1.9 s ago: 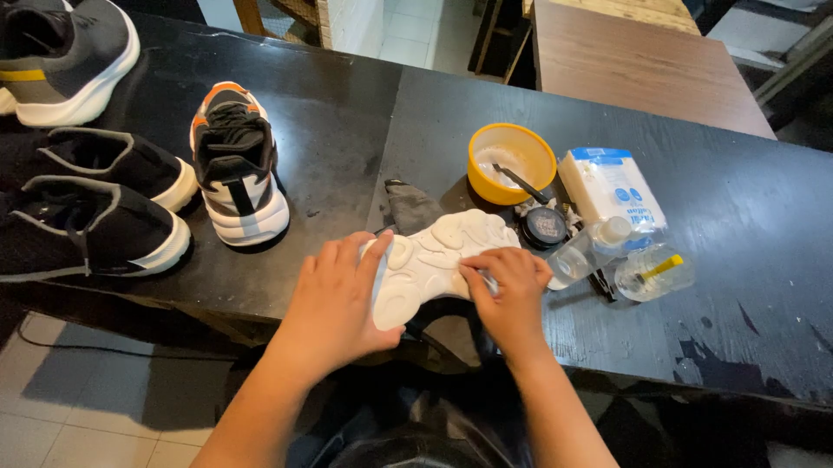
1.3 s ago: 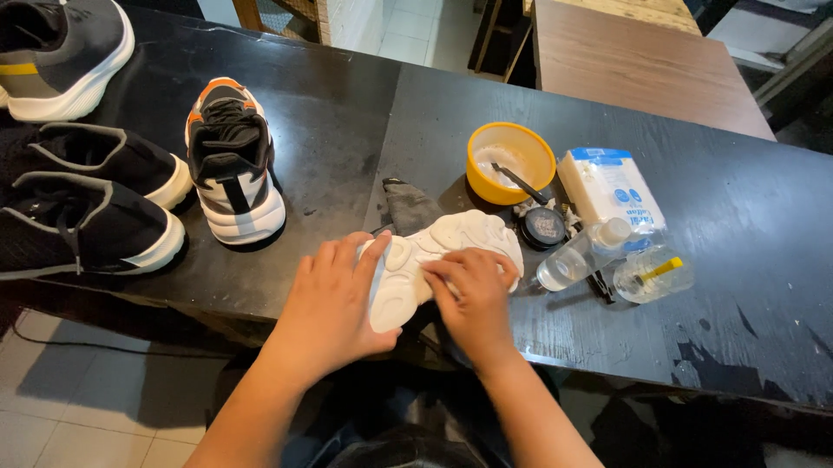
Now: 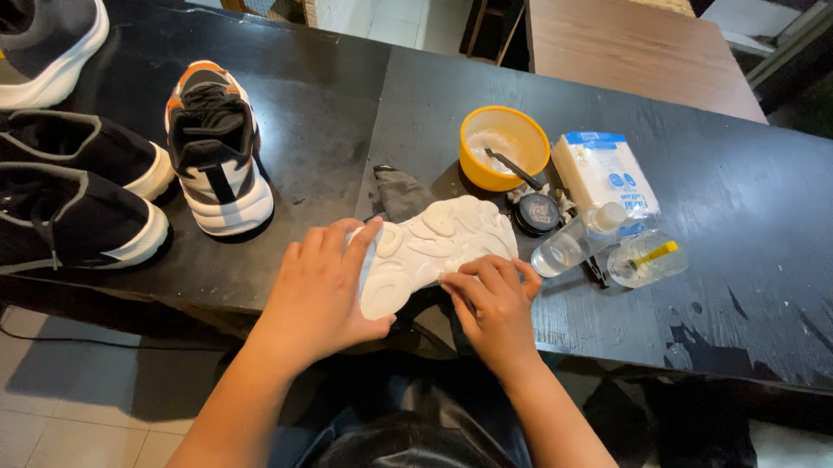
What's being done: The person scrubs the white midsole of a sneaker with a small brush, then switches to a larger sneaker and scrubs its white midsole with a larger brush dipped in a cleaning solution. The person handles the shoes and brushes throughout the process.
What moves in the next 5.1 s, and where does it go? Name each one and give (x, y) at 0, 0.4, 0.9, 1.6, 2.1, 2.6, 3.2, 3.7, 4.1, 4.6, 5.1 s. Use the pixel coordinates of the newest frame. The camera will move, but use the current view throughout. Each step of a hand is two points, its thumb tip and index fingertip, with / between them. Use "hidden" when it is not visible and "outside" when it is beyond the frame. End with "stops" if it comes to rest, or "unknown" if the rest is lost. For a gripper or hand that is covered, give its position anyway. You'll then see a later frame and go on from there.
right hand: (443, 284)/(447, 283) (442, 277)/(446, 277) (440, 266)/(446, 264) (458, 261)/(460, 259) (443, 255)/(447, 251) (427, 253)/(429, 248) (436, 255)/(439, 252) (426, 252)/(428, 249) (433, 248)/(433, 246) (450, 254)/(454, 252) (456, 257)/(459, 256)

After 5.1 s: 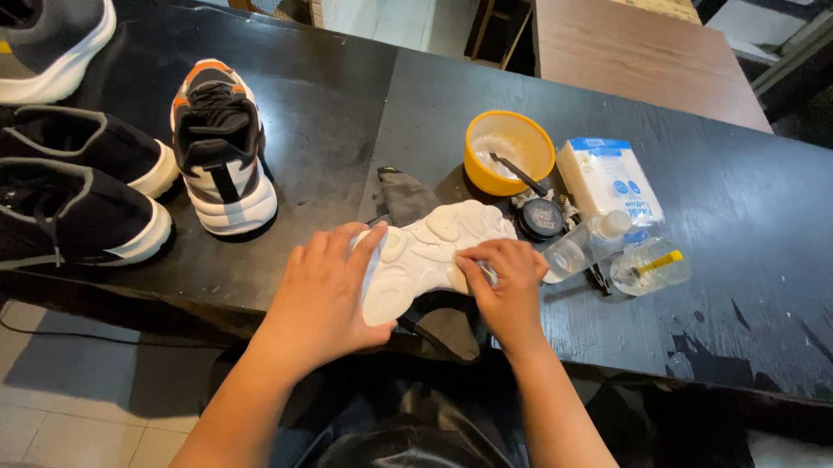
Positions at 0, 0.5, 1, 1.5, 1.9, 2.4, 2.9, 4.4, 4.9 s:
right hand: (457, 262)/(461, 260) (439, 252)/(443, 252) (422, 243)/(428, 241) (407, 230)/(411, 228) (417, 245)/(423, 244) (411, 252)/(418, 251) (406, 267)/(412, 263) (403, 270)/(406, 266) (390, 276)/(392, 272)

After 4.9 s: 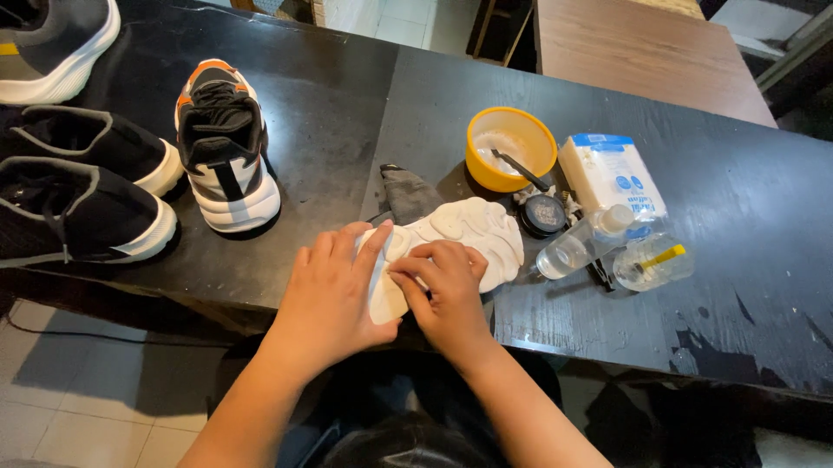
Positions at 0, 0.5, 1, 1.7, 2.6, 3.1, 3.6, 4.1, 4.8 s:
black, orange and white sneaker: (437, 257) (438, 257) (438, 257) (437, 258) (421, 256) stops
left hand: (393, 326)/(386, 226) (392, 326)/(385, 225) (394, 325)/(385, 226) (390, 326)/(386, 224) (381, 325)/(340, 222) (375, 323)/(344, 220) stops
right hand: (391, 274)/(393, 270) (389, 267)/(392, 269) (381, 270)/(383, 267) (376, 269)/(375, 264) (372, 264)/(375, 259) (380, 253)/(384, 251) (380, 280)/(362, 284) (372, 278)/(375, 271) (345, 305)/(342, 303)

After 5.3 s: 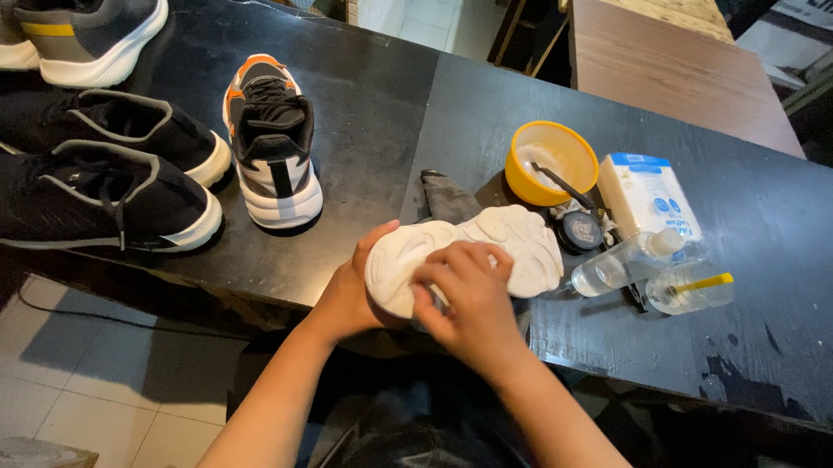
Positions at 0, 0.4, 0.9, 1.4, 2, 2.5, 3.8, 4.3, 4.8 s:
small dirty cotton wad: (436, 294) (435, 295) (441, 280) (415, 300) hidden hidden hidden hidden hidden
left hand: (415, 322)/(392, 225) (415, 325)/(392, 225) (417, 327)/(395, 226) (414, 321)/(393, 226) (410, 316)/(391, 230) (414, 322)/(391, 226) (399, 288)/(395, 230) (410, 306)/(397, 229) (400, 297)/(395, 227)
right hand: (417, 288)/(418, 285) (411, 288)/(413, 286) (420, 272)/(420, 269) (391, 295)/(392, 290) (377, 299)/(380, 295) (391, 296)/(392, 290) (366, 281)/(370, 284) (391, 294)/(385, 291) (376, 300)/(381, 298)

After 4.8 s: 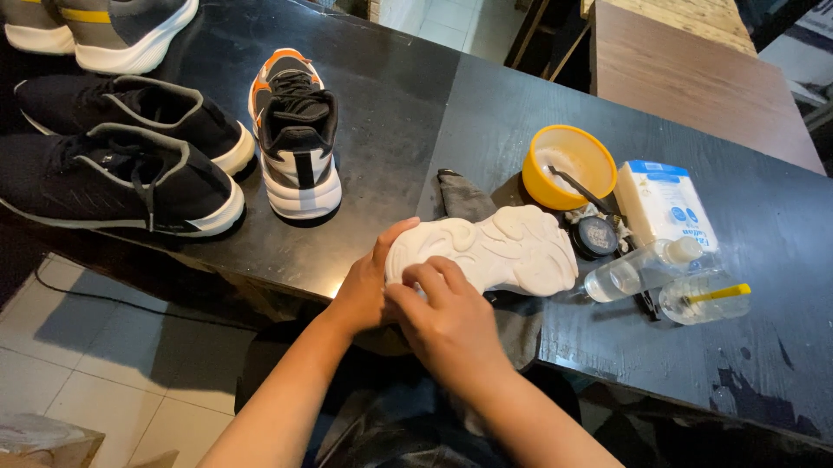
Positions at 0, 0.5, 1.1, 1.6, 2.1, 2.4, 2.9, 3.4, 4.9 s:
black, orange and white sneaker: (479, 256) (479, 257) (480, 255) (480, 258) (479, 262) (477, 261) (478, 265) (469, 262) (475, 239)
small dirty cotton wad: hidden hidden hidden (432, 316) hidden hidden hidden (563, 272) (570, 300)
left hand: (414, 292)/(413, 224) (415, 298)/(411, 225) (413, 281)/(411, 225) (431, 317)/(409, 221) (431, 326)/(406, 223) (428, 325)/(403, 225) (426, 328)/(400, 221) (421, 319)/(385, 215) (456, 359)/(466, 358)
right hand: (394, 293)/(398, 291) (396, 310)/(404, 303) (405, 294)/(391, 281) (448, 323)/(437, 316) (493, 289)/(492, 283) (455, 305)/(457, 301) (480, 283)/(482, 284) (575, 274)/(570, 268) (533, 311)/(479, 277)

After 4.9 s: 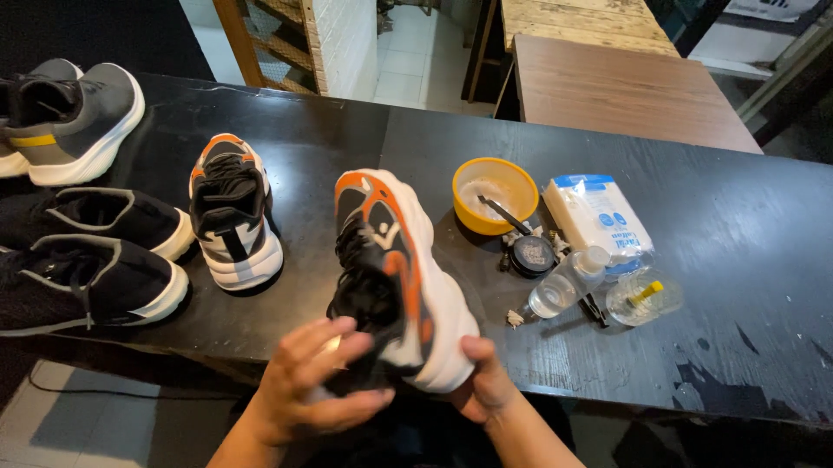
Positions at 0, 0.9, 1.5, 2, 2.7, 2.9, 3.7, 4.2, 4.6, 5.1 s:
black, orange and white sneaker: (397, 279) (380, 289) (377, 291) (380, 289) (383, 290) (371, 299) (344, 276) (297, 188) (275, 139) (253, 139)
left hand: (387, 401)/(385, 400) (398, 299)/(385, 296) (385, 331)/(386, 325) (382, 286)/(396, 271) (316, 295)/(291, 261) (319, 290)/(350, 274) (343, 296)/(287, 253) (247, 255)/(213, 222) (290, 264)/(200, 214) (283, 260)/(196, 218)
right hand: (464, 339)/(419, 313) (447, 328)/(438, 291) (426, 302)/(400, 319) (421, 295)/(387, 308) (424, 336)/(448, 306) (443, 342)/(458, 305) (419, 378)/(450, 348) (336, 257)/(360, 246) (289, 181)/(308, 162) (212, 218)/(234, 211)

